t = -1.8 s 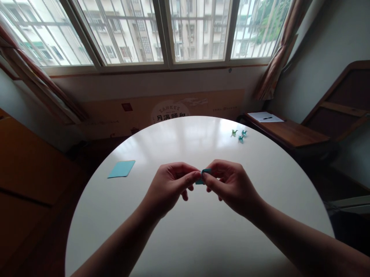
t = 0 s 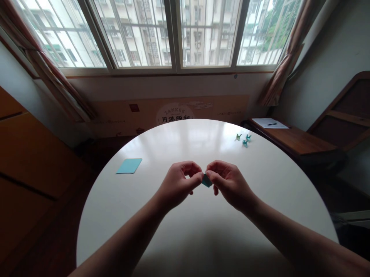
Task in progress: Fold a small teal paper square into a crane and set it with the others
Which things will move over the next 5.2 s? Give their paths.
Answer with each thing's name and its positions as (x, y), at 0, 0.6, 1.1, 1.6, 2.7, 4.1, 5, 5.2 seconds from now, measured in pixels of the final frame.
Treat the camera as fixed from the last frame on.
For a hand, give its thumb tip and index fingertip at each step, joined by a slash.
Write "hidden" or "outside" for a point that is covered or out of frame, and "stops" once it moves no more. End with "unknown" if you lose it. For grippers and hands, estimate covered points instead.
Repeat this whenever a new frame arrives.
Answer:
partly folded teal origami paper: (206, 180) (203, 183) (203, 182) (204, 183) (198, 179) (197, 185) (199, 177) (197, 175)
left hand: (204, 176)/(203, 179) (203, 178)/(201, 180) (201, 178)/(199, 180) (203, 179)/(201, 180) (182, 161)/(179, 157) (197, 178)/(194, 187) (197, 178)/(197, 175) (195, 174)/(194, 175)
right hand: (205, 173)/(206, 177) (206, 177)/(207, 181) (206, 177)/(207, 181) (207, 179)/(207, 182) (200, 175)/(202, 178) (196, 180)/(198, 184) (200, 175)/(198, 172) (199, 178)/(197, 172)

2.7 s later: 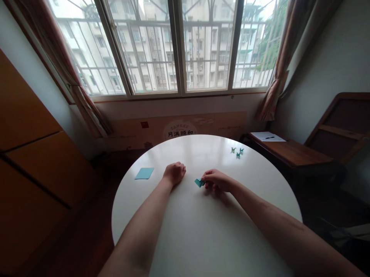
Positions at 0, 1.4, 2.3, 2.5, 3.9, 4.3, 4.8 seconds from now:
partly folded teal origami paper: (199, 182) (198, 185) (199, 178) (197, 177) (199, 176) stops
left hand: (187, 170)/(185, 166) (198, 180)/(196, 187) (197, 179)/(197, 177) (196, 176)/(196, 177) (197, 177)/(197, 176) stops
right hand: (200, 179)/(202, 181) (197, 181)/(199, 185) (199, 176)/(198, 175) (199, 179)/(198, 176) (201, 177)/(201, 176) stops

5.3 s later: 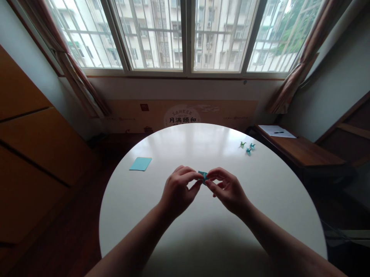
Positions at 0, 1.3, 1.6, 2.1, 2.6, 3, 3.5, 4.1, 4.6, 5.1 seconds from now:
right hand: (205, 182)/(206, 179) (205, 186)/(205, 178) (204, 185)/(205, 177) (209, 181)/(206, 166) (209, 174)/(211, 163) (205, 180)/(209, 164) (207, 181)/(208, 170) (205, 181)/(207, 175) (201, 186)/(209, 175) (203, 187)/(206, 179)

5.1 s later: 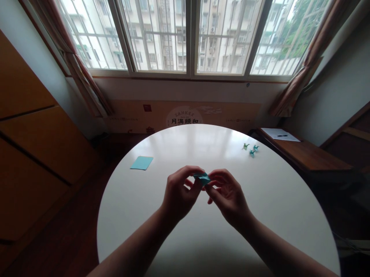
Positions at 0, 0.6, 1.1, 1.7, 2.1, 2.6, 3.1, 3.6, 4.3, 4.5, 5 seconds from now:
left hand: (202, 180)/(205, 175) (204, 181)/(203, 176) (205, 178)/(201, 177) (202, 177)/(197, 171) (202, 175)/(198, 176) (201, 176)/(198, 177) (203, 174)/(202, 175) (208, 178)/(199, 172) (211, 179)/(206, 170) (208, 179)/(205, 170) (201, 179)/(203, 175)
right hand: (206, 187)/(209, 179) (210, 184)/(209, 179) (209, 185)/(208, 178) (207, 185)/(207, 178) (208, 184)/(209, 177) (206, 187)/(207, 179) (210, 184)/(209, 177) (202, 190)/(202, 173) (210, 182)/(211, 171) (210, 181)/(211, 176) (208, 185)/(206, 181)

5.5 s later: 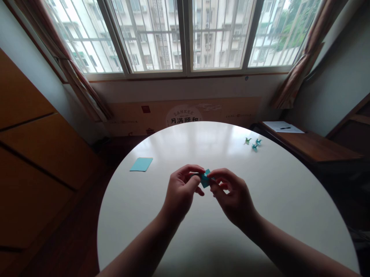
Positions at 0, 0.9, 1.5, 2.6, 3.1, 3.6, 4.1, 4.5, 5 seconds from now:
left hand: (202, 178)/(206, 174) (208, 179)/(208, 171) (197, 175)/(203, 171) (204, 180)/(208, 173) (208, 181)/(208, 167) (208, 178)/(207, 168) (201, 176)/(205, 169) (199, 171)/(204, 166) (201, 168)/(204, 168)

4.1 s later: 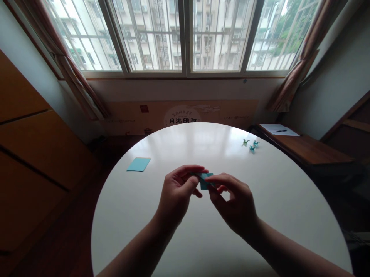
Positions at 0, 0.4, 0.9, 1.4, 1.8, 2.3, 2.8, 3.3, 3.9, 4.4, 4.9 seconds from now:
left hand: (201, 177)/(204, 170) (199, 172)/(204, 167) (200, 168)/(203, 169) (198, 172)/(201, 165) (198, 170)/(201, 166) (209, 176)/(209, 176) (208, 178)/(206, 175) (204, 177)/(206, 169) (197, 168)/(202, 170) (200, 169)/(203, 173) (205, 173)/(204, 175)
right hand: (211, 188)/(205, 183) (213, 185)/(207, 180) (213, 186)/(206, 182) (209, 187)/(204, 181) (206, 188)/(203, 185) (209, 187)/(207, 185) (207, 183)/(208, 173) (210, 183)/(210, 173) (207, 185)/(204, 179) (207, 186)/(206, 181) (208, 186)/(210, 175)

